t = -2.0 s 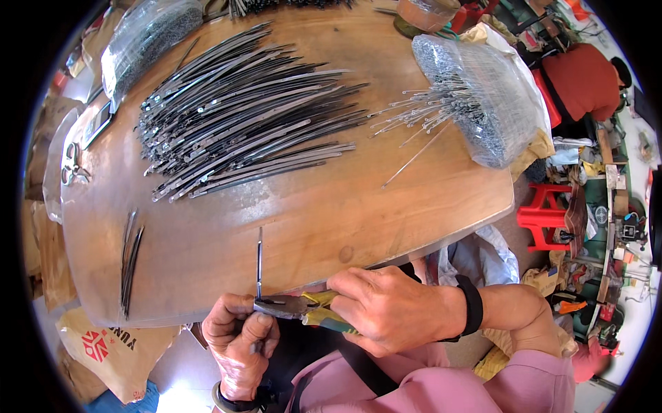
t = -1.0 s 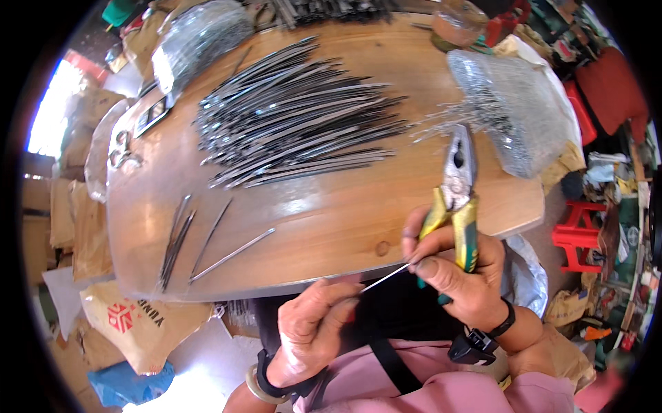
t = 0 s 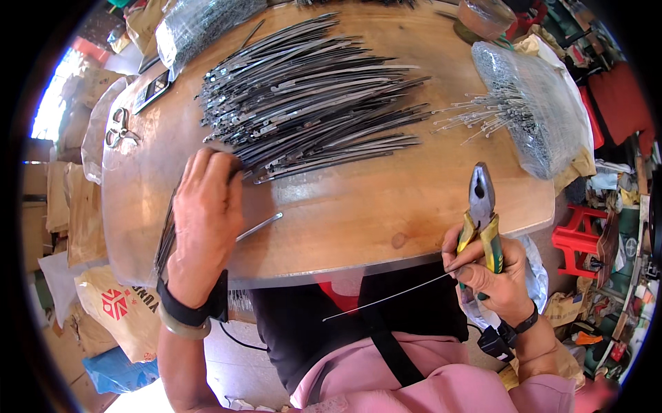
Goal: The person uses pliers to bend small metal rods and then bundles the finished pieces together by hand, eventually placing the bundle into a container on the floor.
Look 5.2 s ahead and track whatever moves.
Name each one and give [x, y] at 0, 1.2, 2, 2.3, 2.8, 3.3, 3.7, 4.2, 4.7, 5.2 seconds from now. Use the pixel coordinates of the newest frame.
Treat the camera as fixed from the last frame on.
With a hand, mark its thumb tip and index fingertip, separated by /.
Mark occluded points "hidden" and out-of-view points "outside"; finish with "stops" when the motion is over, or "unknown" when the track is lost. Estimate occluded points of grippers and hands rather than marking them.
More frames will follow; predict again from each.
yellow-green handled pliers: [481, 219] [544, 193] [507, 233] [382, 254] [387, 306] [431, 289] [368, 295] [461, 156] [627, 153] [546, 188]
hinged metal rib: hidden [307, 250] [332, 234] [340, 226] [372, 247] [381, 272] [328, 259] [232, 232] [234, 248] [234, 248]
hinged metal rib: hidden hidden hidden hidden hidden hidden hidden hidden [341, 149] [332, 173]
thin silver wire: [388, 297] [423, 282] [422, 278] [384, 288] hidden hidden hidden hidden hidden hidden
thin silver wire: hidden hidden hidden hidden hidden hidden hidden hidden [554, 176] [451, 263]
left hand: [234, 173]/[235, 167] [319, 296]/[336, 286] [372, 311]/[372, 305] [364, 319]/[366, 315] [376, 316]/[382, 301] [367, 302]/[373, 301] [326, 292]/[324, 298] [206, 260]/[187, 238] [280, 198]/[278, 178] [271, 223]/[272, 201]
right hand: [455, 278]/[454, 267] [518, 250]/[508, 238] [473, 268]/[477, 255] [436, 268]/[427, 254] [428, 301]/[425, 291] [435, 328]/[430, 297] [404, 317]/[411, 299] [496, 173]/[494, 156] [590, 191]/[592, 163] [533, 225]/[527, 218]

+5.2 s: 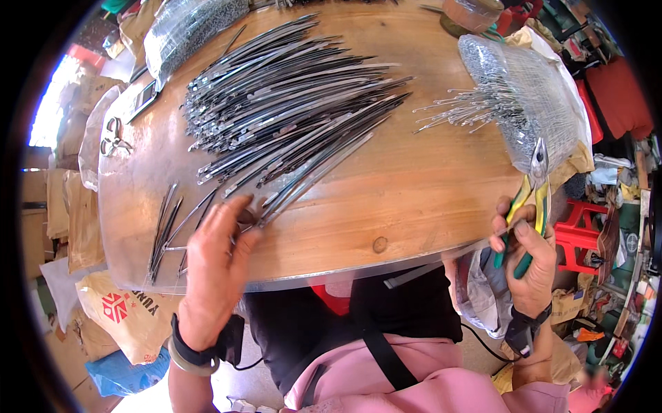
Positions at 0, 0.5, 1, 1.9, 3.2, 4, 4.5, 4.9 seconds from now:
yellow-green handled pliers: [536, 186] [485, 182] [551, 186] [527, 225] [364, 310] [405, 302] [371, 302] [369, 303]
hinged metal rib: [310, 178] [312, 200] [301, 225] [311, 232] [350, 246] [377, 269] [340, 267] [342, 268]
thin silver wire: [434, 266] [410, 370] [420, 273] [409, 277] [334, 359] hidden hidden hidden
left hand: [251, 230]/[252, 208] [250, 264]/[249, 254] [342, 315]/[350, 295] [339, 310]/[341, 297] [363, 311]/[374, 311] [355, 305]/[344, 297] [324, 304]/[310, 299] [323, 309]/[303, 300]
right hand: [523, 226]/[516, 218] [494, 239]/[483, 236] [515, 247]/[511, 229] [475, 251]/[480, 241] [409, 312]/[401, 298] [414, 338]/[414, 306] [402, 330]/[401, 303] [394, 328]/[392, 303]

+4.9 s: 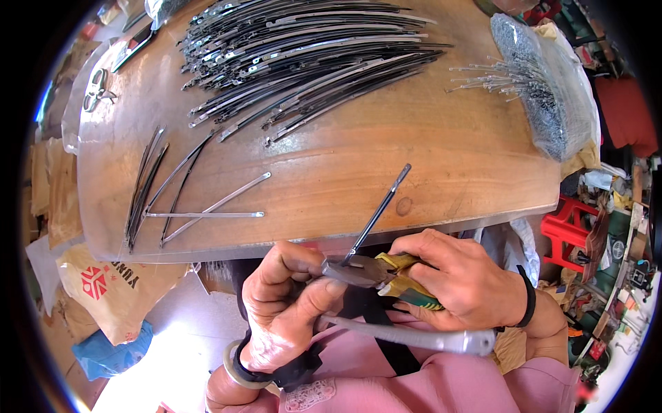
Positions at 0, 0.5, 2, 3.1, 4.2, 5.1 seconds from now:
yellow-green handled pliers: [385, 276] [384, 266] [367, 270] [365, 266] [357, 266] [401, 248]
hinged metal rib: [364, 233] [315, 239] [332, 219] [338, 222] [346, 218] [336, 224]
left hand: [341, 283]/[314, 272] [297, 275]/[287, 269] [294, 262]/[280, 244] [298, 263]/[287, 244] [295, 265]/[288, 242] [302, 259]/[290, 242]
right hand: [410, 305]/[414, 277] [411, 301]/[410, 270] [400, 297]/[400, 270] [394, 293]/[398, 267] [391, 290]/[393, 265] [400, 294]/[397, 262]

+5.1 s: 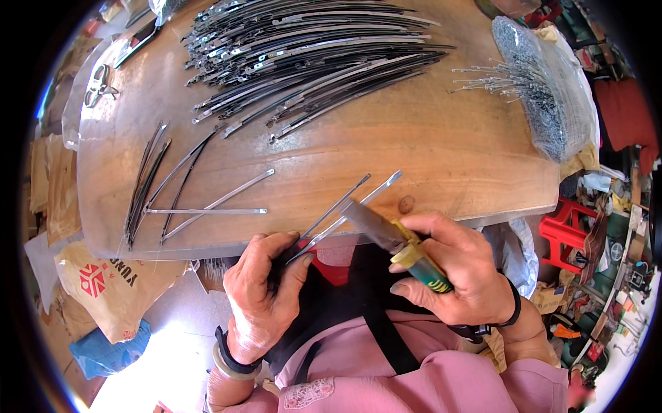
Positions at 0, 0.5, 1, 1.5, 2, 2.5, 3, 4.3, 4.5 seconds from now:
yellow-green handled pliers: [403, 246] [409, 228] [519, 165] [467, 181] [434, 176] [443, 83] [454, 85] [578, 174] [580, 185]
hinged metal rib: [207, 212] [207, 212] [207, 212] [207, 212] [199, 167] hidden hidden hidden hidden
hinged metal rib: [339, 221] [334, 209] [150, 184] [156, 178] [195, 176] [163, 183] stops
hinged metal rib: hidden hidden hidden hidden hidden hidden [333, 95] [300, 201] [276, 208]
left hand: [304, 256]/[292, 240] [275, 258]/[262, 240] [150, 256]/[142, 245] [144, 233]/[132, 215] [173, 230]/[157, 204] [208, 197]/[203, 163] [262, 138]/[258, 137] [384, 297]/[384, 263] [372, 290]/[372, 269]
right hand: [401, 292]/[399, 259] [402, 282]/[404, 252] [490, 215]/[492, 201] [448, 218]/[456, 206] [441, 211]/[447, 192] [482, 119]/[486, 101] [499, 120]/[507, 108] [556, 216]/[549, 200] [540, 232]/[536, 214]

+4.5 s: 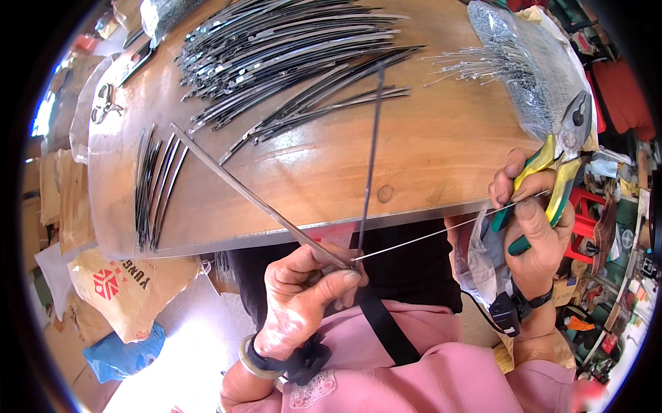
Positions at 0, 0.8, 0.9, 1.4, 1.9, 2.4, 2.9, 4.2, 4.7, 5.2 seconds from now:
yellow-green handled pliers: [562, 157] [448, 199] [431, 207] [383, 228] [449, 229] [377, 262] [413, 89] [552, 144] [462, 161] [399, 217]
hinged metal rib: [261, 203] [337, 189] [343, 191] [299, 201] [332, 216] [349, 222] [210, 187] [196, 207] stops
hinged metal rib: hidden hidden hidden hidden hidden hidden hidden [229, 199] [308, 177] [340, 185]
thin silver wire: [434, 233] [396, 251] [392, 251] [344, 284] hidden hidden hidden hidden hidden hidden
thin silver wire: hidden hidden hidden hidden hidden hidden hidden [406, 227] [387, 240] [369, 258]
left hand: [354, 278]/[353, 257] [351, 281]/[350, 281] [351, 281]/[349, 282] [333, 287]/[352, 259] [343, 260]/[352, 261] [325, 261]/[326, 260] [165, 230]/[155, 216] [331, 269]/[323, 249] [340, 274]/[334, 277] [342, 283]/[332, 288]
right hand: [520, 211]/[515, 193] [437, 239]/[436, 223] [437, 241]/[435, 219] [426, 252]/[421, 236] [426, 256]/[444, 239] [400, 301]/[400, 269] [447, 127]/[446, 104] [508, 200]/[503, 185] [422, 231]/[424, 216] [421, 246]/[418, 226]

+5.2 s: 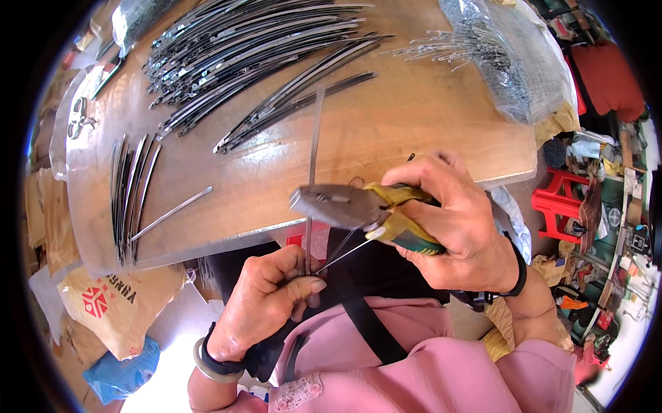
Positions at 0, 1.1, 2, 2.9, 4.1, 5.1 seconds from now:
yellow-green handled pliers: [374, 210] [419, 220] [339, 229] [555, 98] [358, 207] [404, 246]
hinged metal rib: [312, 181] [303, 214] [244, 240] hidden [202, 189] [202, 189]
hinged metal rib: hidden hidden hidden [282, 90] [322, 166] [349, 201]
thin silver wire: hidden hidden hidden [455, 128] [341, 247] hidden
left hand: [321, 282]/[311, 288] [316, 250]/[329, 254] [215, 253]/[215, 255] [210, 150]/[209, 147] [328, 280]/[320, 279] [335, 247]/[348, 255]
right hand: [400, 238]/[395, 217] [410, 252]/[417, 231] [387, 250]/[393, 217] [510, 142]/[511, 129] [414, 215]/[403, 197] [413, 252]/[422, 222]

